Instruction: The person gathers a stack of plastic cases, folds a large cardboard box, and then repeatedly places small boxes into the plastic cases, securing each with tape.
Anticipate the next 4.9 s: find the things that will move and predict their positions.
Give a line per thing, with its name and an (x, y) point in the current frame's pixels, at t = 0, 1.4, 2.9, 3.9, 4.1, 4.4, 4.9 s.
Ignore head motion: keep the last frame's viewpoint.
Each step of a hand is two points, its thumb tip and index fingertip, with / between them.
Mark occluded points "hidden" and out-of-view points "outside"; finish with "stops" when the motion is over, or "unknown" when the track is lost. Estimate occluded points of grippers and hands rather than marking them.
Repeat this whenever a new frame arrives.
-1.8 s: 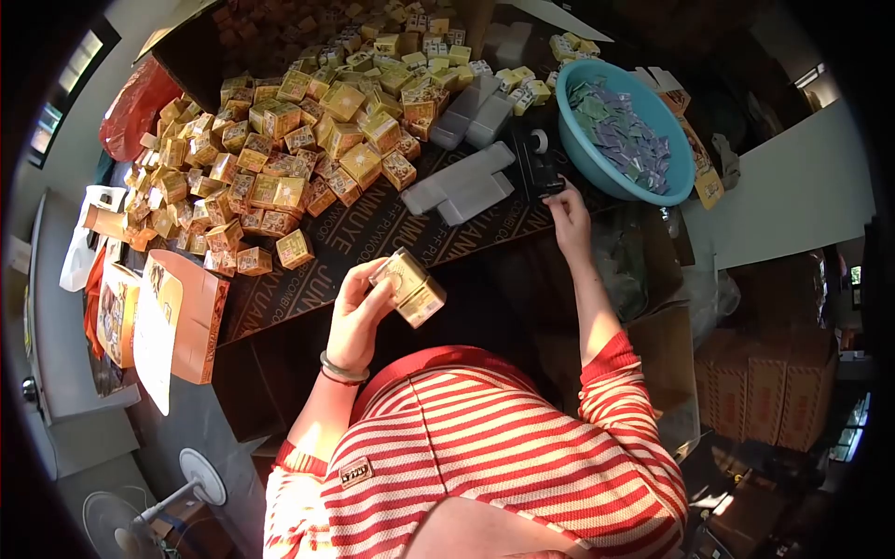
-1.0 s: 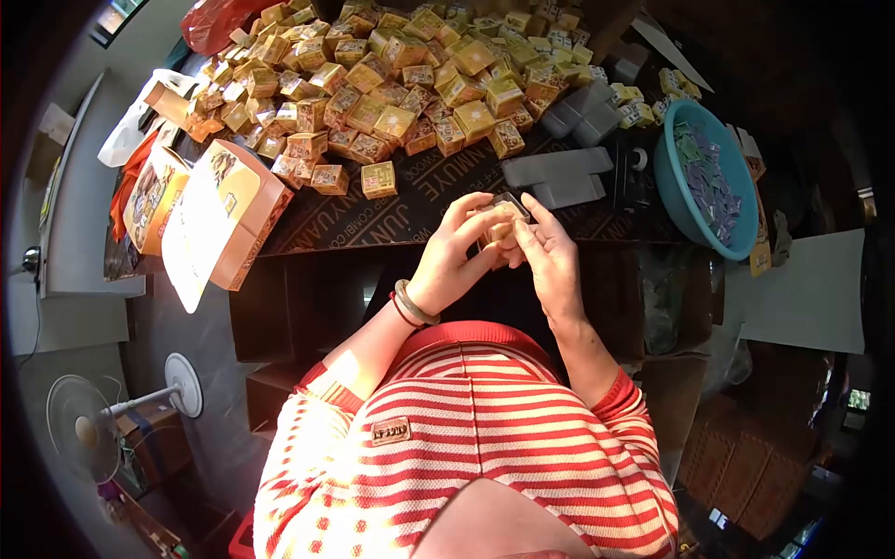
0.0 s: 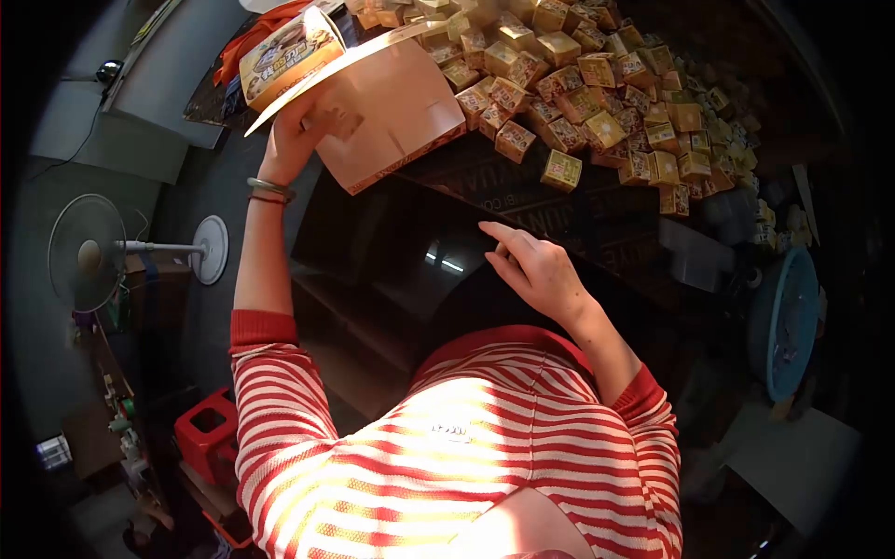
clear plastic case with open flap: (695, 245) (685, 265) (594, 274) (570, 334) stops
small flat golden-yellow box: (561, 170) (561, 170) (613, 258) (583, 325) stops
left hand: (325, 117)/(329, 90) (684, 302)/(711, 228) (608, 289)/(610, 253) (594, 317)/(594, 304) (596, 313)/(592, 308) (581, 328)/(590, 312) (581, 338)/(591, 311)
right hand: (492, 256)/(486, 225) (709, 250)/(712, 256) (637, 265)/(628, 248) (610, 320)/(603, 307) (612, 318)/(605, 307) (592, 342)/(597, 318) (594, 338)/(597, 316)

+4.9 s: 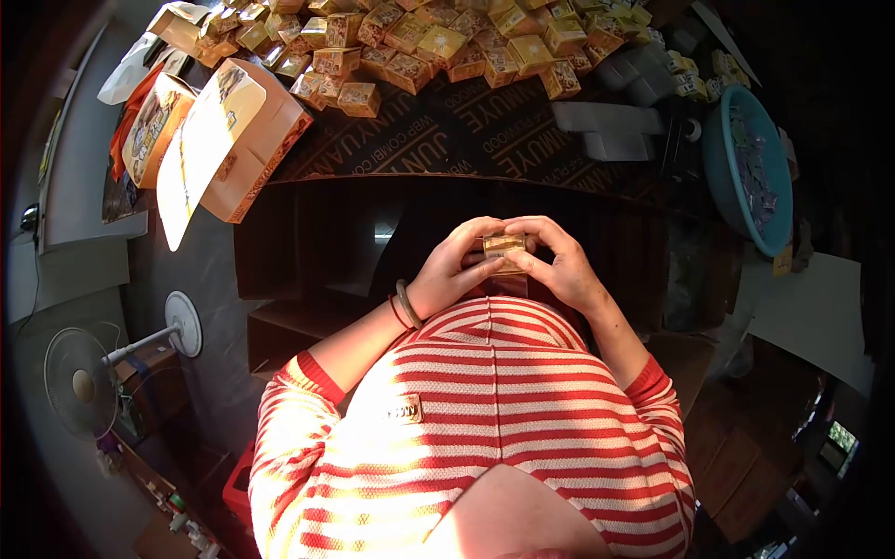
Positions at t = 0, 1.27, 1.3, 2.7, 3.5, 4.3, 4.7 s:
clear plastic case with open flap: (506, 264) (517, 264) (517, 264) (537, 203) (551, 202) (578, 223) (602, 187)
small flat golden-yellow box: (505, 252) (519, 252) (519, 252) (530, 182) (540, 168) (573, 190) (598, 150)
left hand: (500, 263)/(501, 229) (519, 259)/(522, 229) (519, 259)/(522, 230) (524, 187)/(517, 159) (532, 180)/(528, 154) (566, 199)/(563, 176) (588, 159)/(588, 137)
right hand: (516, 257)/(509, 233) (534, 249)/(537, 235) (535, 249)/(537, 235) (564, 272)/(548, 228) (627, 225)/(610, 219) (698, 179)/(695, 173) (700, 187)/(697, 181)

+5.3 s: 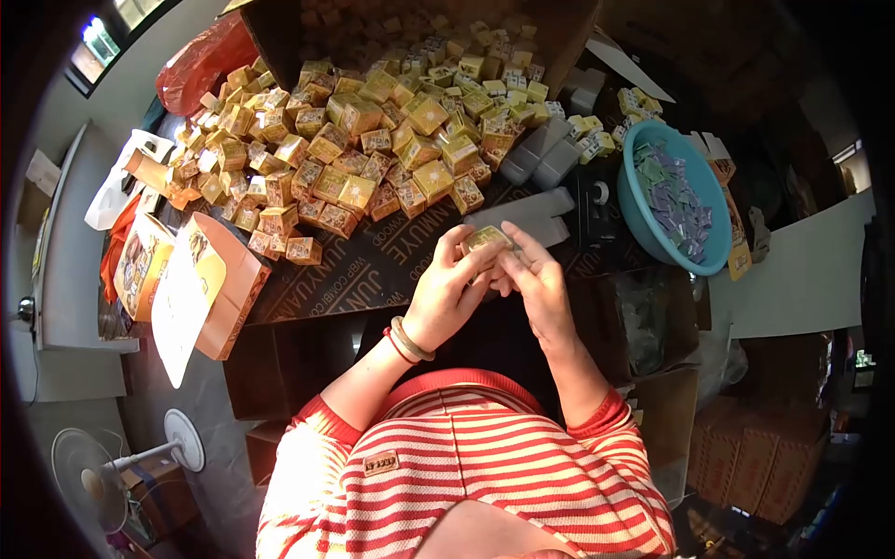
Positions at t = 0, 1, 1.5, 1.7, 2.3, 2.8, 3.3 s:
clear plastic case with open flap: (489, 252) (426, 270) (423, 291) (391, 252) (378, 260) (402, 276) (418, 276)
small flat golden-yellow box: (485, 242) (411, 255) (388, 291) (361, 271) (374, 284) (401, 294) (420, 313)
small pale yellow cube box: hidden hidden (508, 70) (462, 182) (438, 259) (398, 232) (419, 287)
left hand: (486, 277)/(498, 242) (395, 263)/(402, 247) (382, 306)/(392, 272) (338, 266)/(350, 256) (358, 281)/(376, 264) (393, 303)/(389, 272) (418, 326)/(382, 267)
right hand: (505, 251)/(501, 226) (526, 55)/(512, 34) (506, 76)/(517, 64) (470, 186)/(469, 166) (433, 274)/(430, 242) (402, 238)/(402, 203) (450, 239)/(441, 232)

